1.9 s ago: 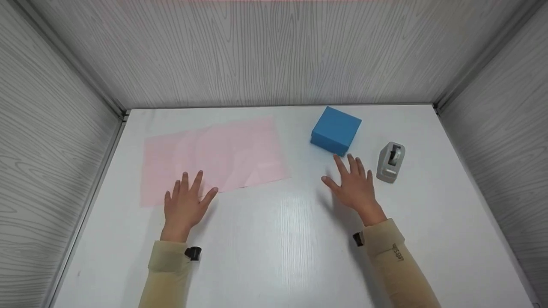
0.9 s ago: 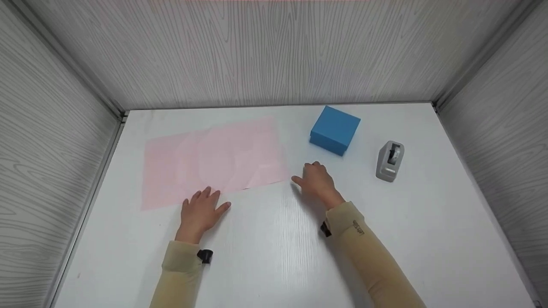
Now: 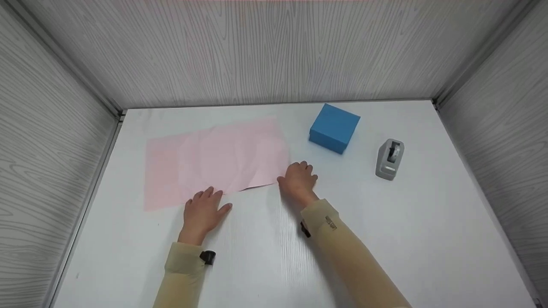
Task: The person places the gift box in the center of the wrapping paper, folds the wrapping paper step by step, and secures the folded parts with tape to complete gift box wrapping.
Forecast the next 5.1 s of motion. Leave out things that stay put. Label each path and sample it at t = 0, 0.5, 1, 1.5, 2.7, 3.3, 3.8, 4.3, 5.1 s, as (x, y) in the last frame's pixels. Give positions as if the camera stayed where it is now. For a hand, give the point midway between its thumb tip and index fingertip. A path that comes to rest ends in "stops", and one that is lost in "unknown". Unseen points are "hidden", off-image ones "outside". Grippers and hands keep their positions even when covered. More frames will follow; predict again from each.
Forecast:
pink and purple wrapping paper: (218, 161) (218, 162) (221, 162) (231, 170) (234, 176) (235, 176) (246, 183) (252, 186) (255, 185)
left hand: (222, 194) (221, 194) (219, 194) (188, 191) (158, 202) (158, 202) (175, 207) (179, 206) (176, 198)
right hand: (283, 170) (283, 165) (288, 171) (294, 192) (299, 201) (299, 203) (314, 208) (320, 215) (321, 215)

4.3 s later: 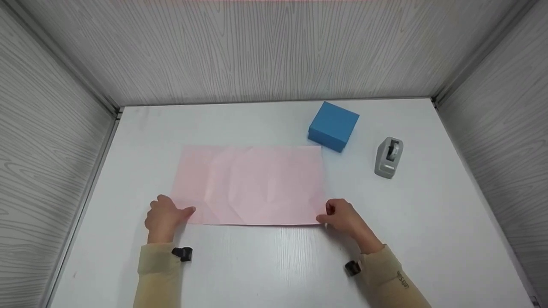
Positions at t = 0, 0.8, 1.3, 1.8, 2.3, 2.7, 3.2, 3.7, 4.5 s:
pink and purple wrapping paper: (251, 184) (254, 183) (265, 187) (280, 193) (284, 196) (287, 200) stops
left hand: (177, 204) (174, 197) (183, 199) (198, 208) (203, 209) (204, 215) (217, 201) (223, 204) (224, 194)
right hand: (319, 213) (320, 214) (337, 215) (352, 217) (357, 198) (362, 206) (347, 193) (341, 197) (341, 184)

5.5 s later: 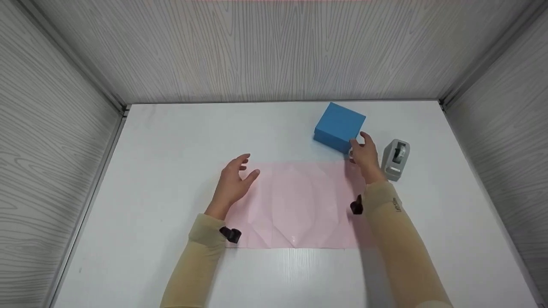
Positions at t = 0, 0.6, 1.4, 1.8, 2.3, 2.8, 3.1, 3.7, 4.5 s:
blue gift box: (339, 128) (323, 132) (299, 138) (299, 138) (298, 135) (292, 149) (292, 160) (292, 184) (290, 189)
left hand: (251, 159) (266, 151) (276, 149) (277, 149) (276, 145) (268, 154) (268, 166) (268, 189) (258, 192)
right hand: (354, 131) (337, 132) (315, 135) (315, 135) (316, 134) (312, 149) (312, 161) (311, 186) (311, 201)

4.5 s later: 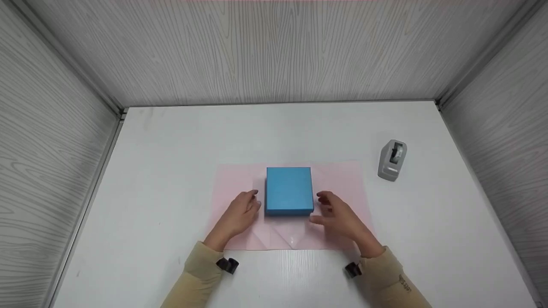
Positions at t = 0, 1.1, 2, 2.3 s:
pink and purple wrapping paper: (290, 204) (285, 188) stops
blue gift box: (289, 191) (285, 175) stops
left hand: (256, 194) (245, 192) (260, 174) (261, 176)
right hand: (309, 202) (318, 191) (302, 173) (302, 177)

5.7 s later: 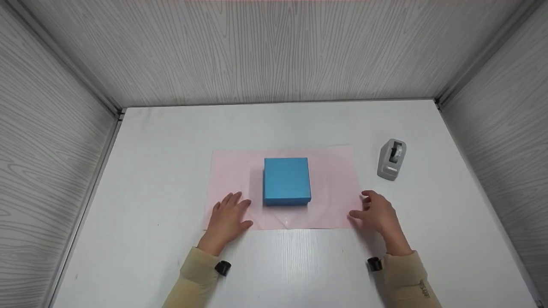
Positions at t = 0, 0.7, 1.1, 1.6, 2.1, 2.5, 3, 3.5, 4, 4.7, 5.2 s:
right hand: (353, 198) (351, 200) (349, 196) (361, 187) (354, 193) (339, 192) (317, 188) (302, 191) (291, 193) (297, 182) (296, 178)

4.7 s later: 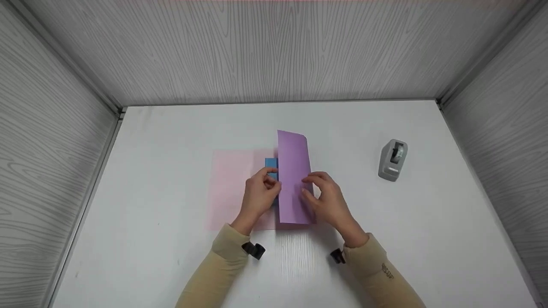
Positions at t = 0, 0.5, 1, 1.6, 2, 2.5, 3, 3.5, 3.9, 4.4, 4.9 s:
right hand: (298, 182) (297, 178) (294, 178) (295, 177) (295, 174) (294, 173) (294, 173) (296, 168) stops

